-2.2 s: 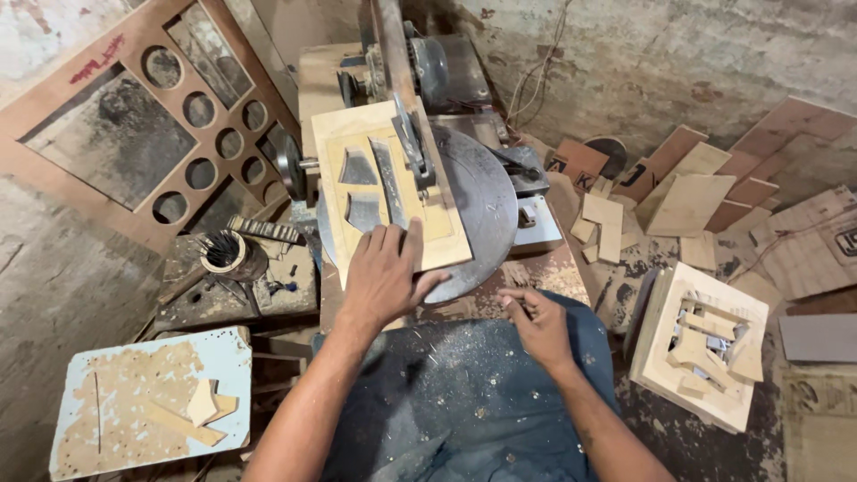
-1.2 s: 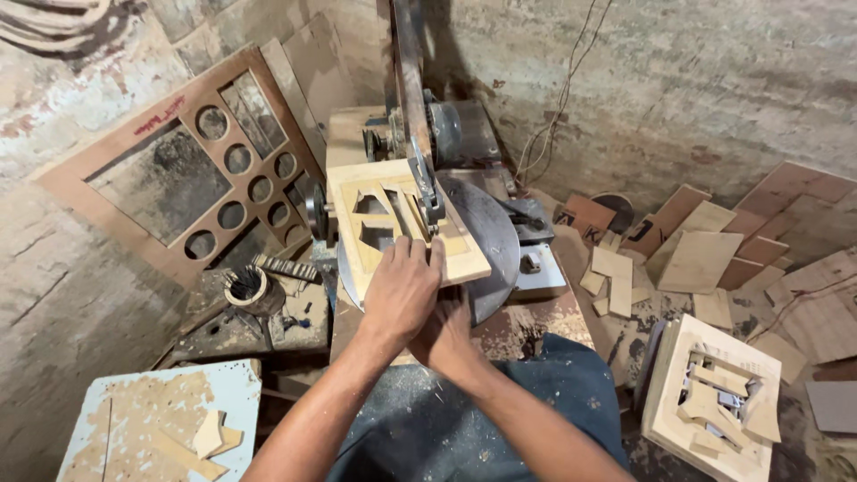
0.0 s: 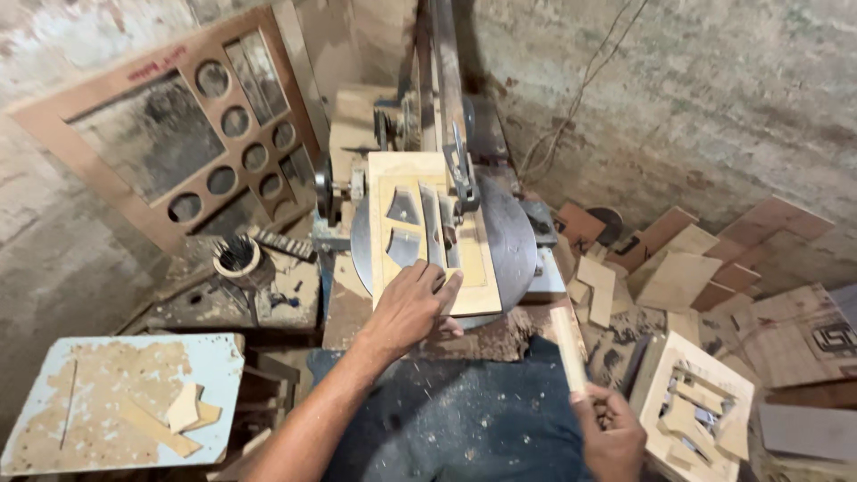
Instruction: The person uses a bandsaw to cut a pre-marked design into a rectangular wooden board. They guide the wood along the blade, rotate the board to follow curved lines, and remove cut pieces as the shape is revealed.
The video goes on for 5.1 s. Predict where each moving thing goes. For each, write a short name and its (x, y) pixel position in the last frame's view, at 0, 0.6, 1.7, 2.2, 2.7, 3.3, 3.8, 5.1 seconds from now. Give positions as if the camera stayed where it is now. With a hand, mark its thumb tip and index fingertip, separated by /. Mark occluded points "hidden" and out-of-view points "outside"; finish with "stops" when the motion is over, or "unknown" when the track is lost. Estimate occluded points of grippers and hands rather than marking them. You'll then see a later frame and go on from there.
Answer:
rectangular wooden board with cut-out design: (427, 232) (441, 232) (434, 241) (435, 240) (438, 243) (437, 240) (442, 234) (506, 181)
narrow cut-out wooden strip: (569, 351) (278, 383) (157, 392) stops
left hand: (463, 334)/(461, 272) (299, 395)/(273, 371) (476, 239)/(459, 223) (471, 242)/(465, 240) (461, 234)/(459, 235) (426, 252)/(414, 222) (411, 293)/(400, 276) (486, 225)/(486, 219)
right hand: (574, 392)/(580, 381) (525, 386)/(531, 366) (462, 117)/(447, 136) (478, 242)/(474, 225) (474, 157)/(493, 143) (502, 231)/(512, 213) (507, 252)/(500, 250) (544, 227)/(498, 249)

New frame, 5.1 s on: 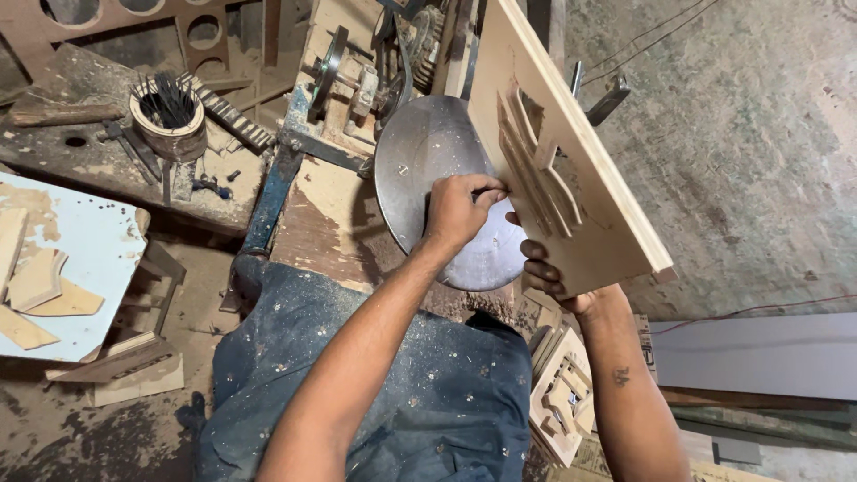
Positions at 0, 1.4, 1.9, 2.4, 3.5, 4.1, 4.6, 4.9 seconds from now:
rectangular wooden board with cut-out design: (556, 158) (429, 210) (414, 209) (416, 212) (412, 217) (398, 197) stops
left hand: (500, 192)/(502, 186) (379, 207)/(342, 166) (476, 190)/(470, 155) (482, 192)/(483, 166) (456, 180)/(450, 133) (439, 164)/(449, 134) stops
right hand: (572, 217)/(513, 221) (518, 200)/(519, 181) (543, 214)/(539, 187) (517, 78)/(522, 95) (559, 146)/(548, 149) (554, 219)/(551, 218) (484, 264)/(500, 232) (484, 270)/(498, 239)

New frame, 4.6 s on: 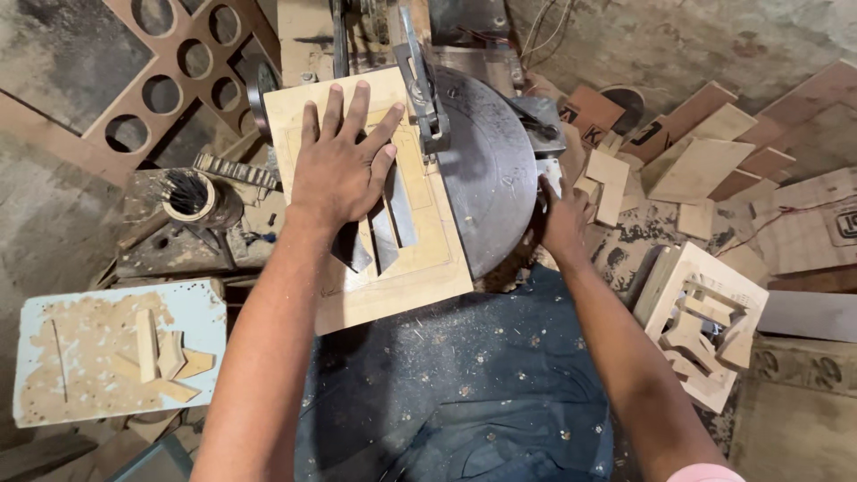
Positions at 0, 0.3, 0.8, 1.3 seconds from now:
right hand: (532, 212)/(538, 169) (537, 217)/(541, 176) (539, 214)/(539, 180) (468, 247)/(482, 192)

